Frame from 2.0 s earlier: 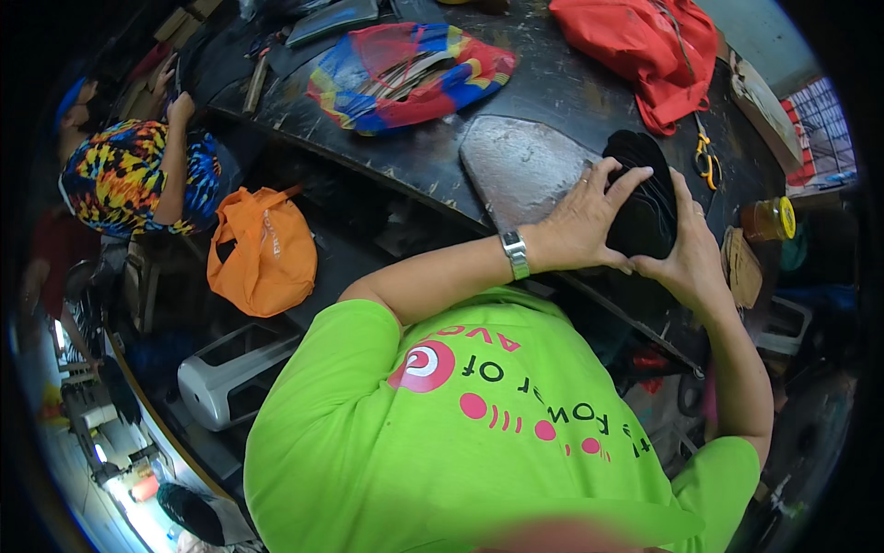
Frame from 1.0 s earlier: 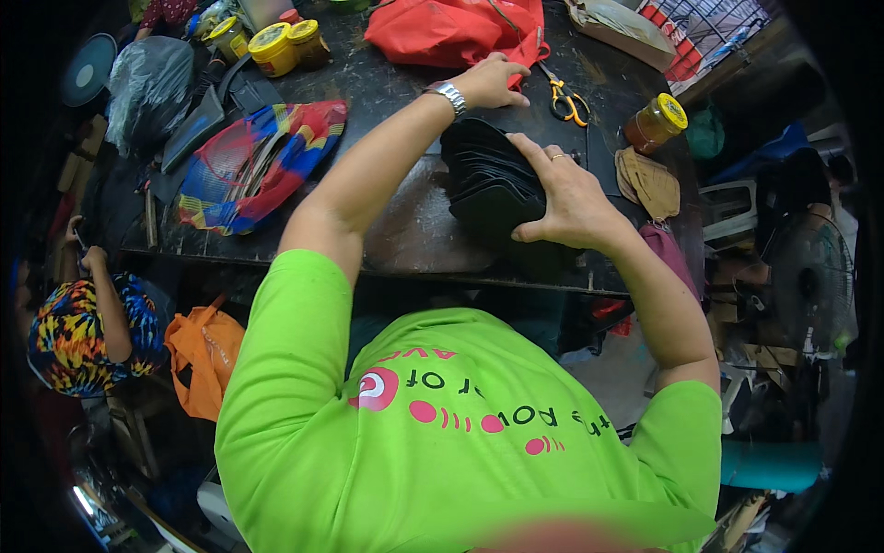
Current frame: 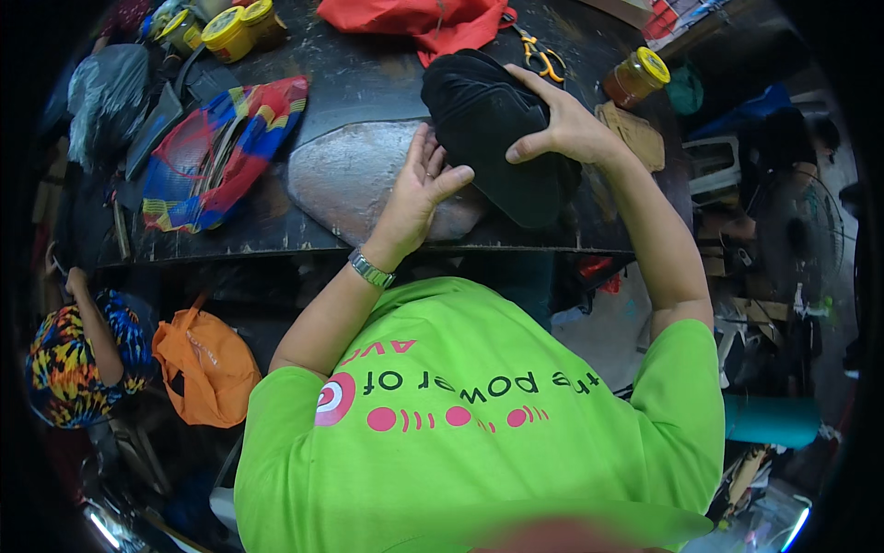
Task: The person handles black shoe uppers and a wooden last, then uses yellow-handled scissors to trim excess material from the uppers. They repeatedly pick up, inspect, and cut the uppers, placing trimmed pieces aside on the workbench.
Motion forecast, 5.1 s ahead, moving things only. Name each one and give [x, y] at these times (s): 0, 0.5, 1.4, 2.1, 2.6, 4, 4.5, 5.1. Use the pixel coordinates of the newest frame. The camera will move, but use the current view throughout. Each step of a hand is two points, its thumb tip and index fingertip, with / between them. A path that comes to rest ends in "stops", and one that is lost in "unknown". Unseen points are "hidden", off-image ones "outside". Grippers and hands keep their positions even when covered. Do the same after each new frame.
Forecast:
stack of black shoe pieces: [497, 135] [464, 147] [400, 208] [497, 162] [580, 148] [518, 128] [473, 159] [473, 159]
stack of brown cardboard sole patterns: [634, 135] [634, 135] [614, 127] [623, 134] [631, 136] [586, 109] [585, 99] [327, 193]
red, blue and yellow mesh bag: [221, 155] [221, 155] [221, 155] [221, 155] [221, 155] [221, 155] [221, 155] [239, 145]
left hand: [469, 173]/[428, 121] [396, 204]/[417, 163] [318, 230]/[364, 205] [433, 156]/[448, 144] [562, 131]/[531, 103] [527, 196]/[518, 122] [454, 205]/[457, 152] [186, 161]/[175, 144]
right hand: [517, 155]/[507, 71] [456, 210]/[467, 84] [616, 157]/[630, 106] [627, 157]/[642, 119] [639, 149]/[650, 126] [611, 108]/[604, 92] [610, 96]/[611, 82] [345, 151]/[343, 147]

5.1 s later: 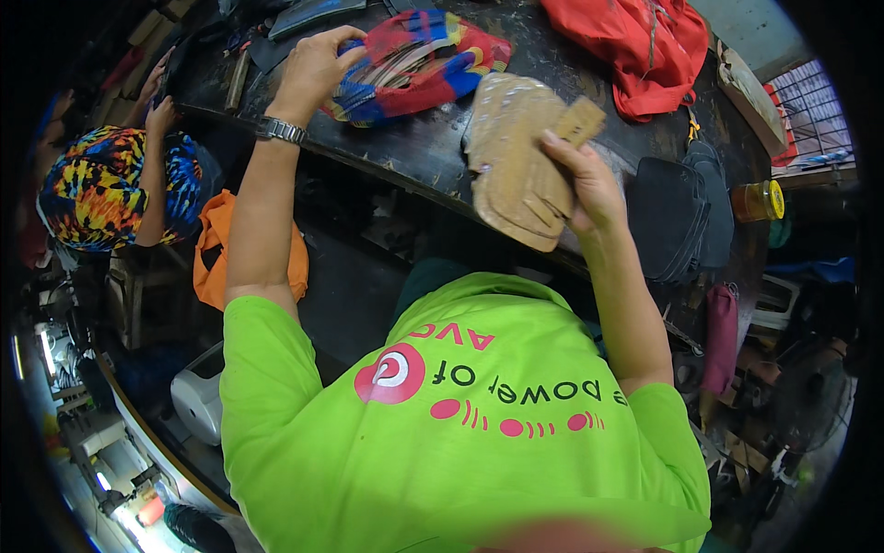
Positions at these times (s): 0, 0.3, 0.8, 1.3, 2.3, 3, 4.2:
stack of black shoe pieces: [677, 214] [677, 214] [677, 214] [677, 214] [677, 214] [677, 214] [707, 204]
stack of brown cardboard sole patterns: [519, 160] [455, 154] [421, 132] [406, 133] [493, 131] [690, 203] [657, 217]
red, blue and yellow mesh bag: [414, 66] [420, 69] [390, 77] [415, 73] [418, 96] [510, 78] [510, 78]
small cardboard pattern strips: [569, 138] [500, 127] [461, 98] [422, 116] [390, 145] [406, 116] [406, 116]
left hand: [362, 49]/[359, 27] [373, 47]/[379, 45] [341, 63]/[357, 63] [380, 63]/[375, 56] [394, 100]/[389, 81] [595, 166]/[596, 118] [628, 242]/[646, 168]
right hand: [545, 134]/[535, 128] [475, 123]/[466, 120] [431, 96]/[429, 92] [400, 103]/[430, 59] [526, 126]/[529, 84] [709, 198]/[710, 178] [699, 192]/[708, 177]

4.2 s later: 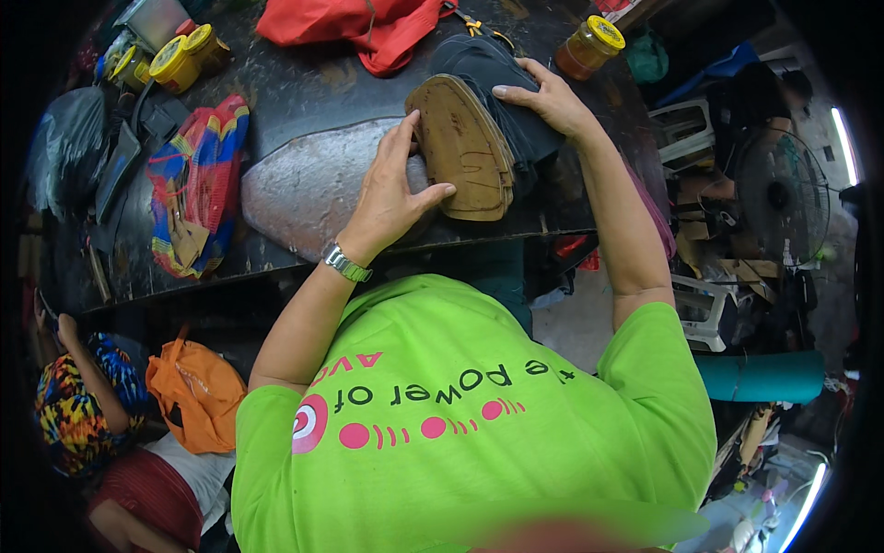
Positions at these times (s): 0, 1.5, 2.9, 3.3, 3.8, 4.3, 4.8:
stack of black shoe pieces: [497, 97] [432, 131] [444, 232] [465, 157] [429, 161] [360, 134] [348, 70]
stack of brown cardboard sole patterns: [463, 145] [513, 163] [518, 233] [532, 158] [504, 158] [445, 119] [401, 24]
red fabric tote bag: [356, 25] [356, 25] [372, 7] [329, 29] [337, 38] [322, 51] [274, 79]
left hand: [450, 189]/[417, 109] [500, 219]/[434, 108] [350, 11]/outside [212, 62]/[216, 45] [347, 83]/[336, 26] [284, 46]/[292, 29] [289, 136]/[299, 109]
right hand: [495, 87]/[513, 63] [537, 147]/[488, 125] [527, 221]/[476, 217] [545, 147]/[506, 136] [519, 145]/[472, 139] [465, 97]/[413, 104] [409, 10]/[377, 18]

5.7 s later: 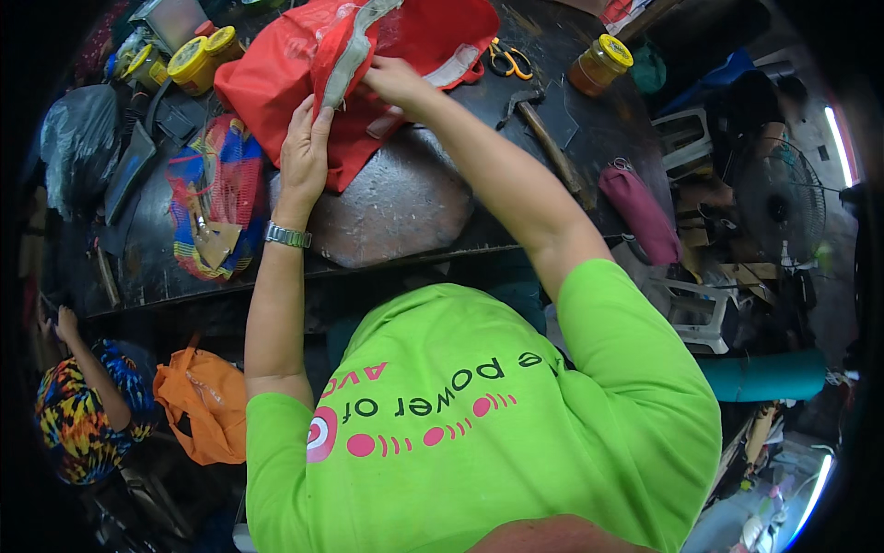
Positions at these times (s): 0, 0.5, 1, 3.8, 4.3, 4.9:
red fabric tote bag: [345, 76] [355, 78] [347, 78] [307, 74] stops
left hand: [326, 112]/[333, 97] [318, 112]/[322, 105] [293, 96]/[307, 84] [361, 179]/[345, 160] [361, 178]/[345, 158] [347, 192]/[342, 181]
right hand: [347, 74]/[346, 72] [531, 138]/[527, 110] [554, 119]/[573, 111] unknown

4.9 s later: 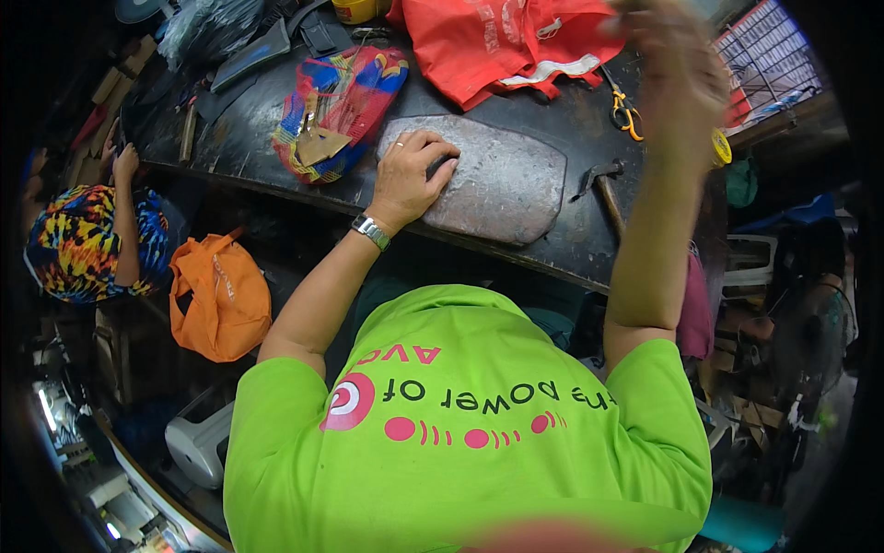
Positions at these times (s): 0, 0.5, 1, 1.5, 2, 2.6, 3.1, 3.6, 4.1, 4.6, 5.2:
small cardboard pattern strips: [319, 145] [319, 145] [317, 145] [314, 144] [312, 144] [282, 126] [294, 138] stops
left hand: [453, 163]/[452, 153] [455, 166]/[454, 156] [358, 132]/[351, 116] [322, 98]/[318, 94] [327, 138]/[312, 118] [295, 121]/[289, 108] [302, 147]/[304, 126] [304, 159]/[293, 128] [303, 164]/[304, 143] [301, 165]/[296, 139] [303, 164]/[286, 137]
right hand: [648, 30]/[626, 19] [474, 111]/[481, 79] [474, 99]/[484, 70] stops

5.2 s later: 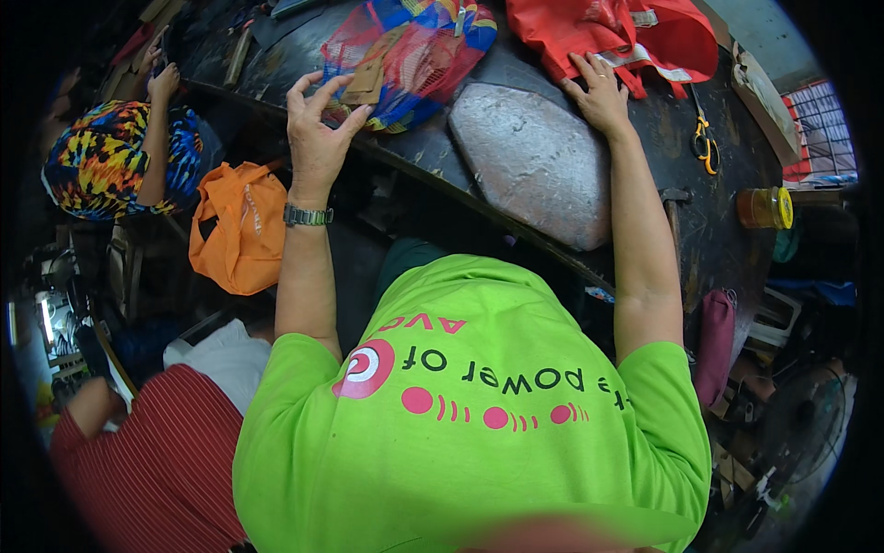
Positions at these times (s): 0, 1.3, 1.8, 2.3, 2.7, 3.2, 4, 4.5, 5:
red, blue and yellow mesh bag: [407, 62] [439, 41] [435, 36] [420, 54] [431, 54] [445, 35] [436, 55] [432, 46] [470, 38]
left hand: [365, 108]/[351, 76] [415, 84]/[411, 57] [401, 92]/[394, 59] [399, 115]/[386, 73] [406, 113]/[391, 72] [447, 64]/[435, 39] [420, 46]/[406, 39] [405, 24]/[405, 27] [443, 11]/[455, 4]

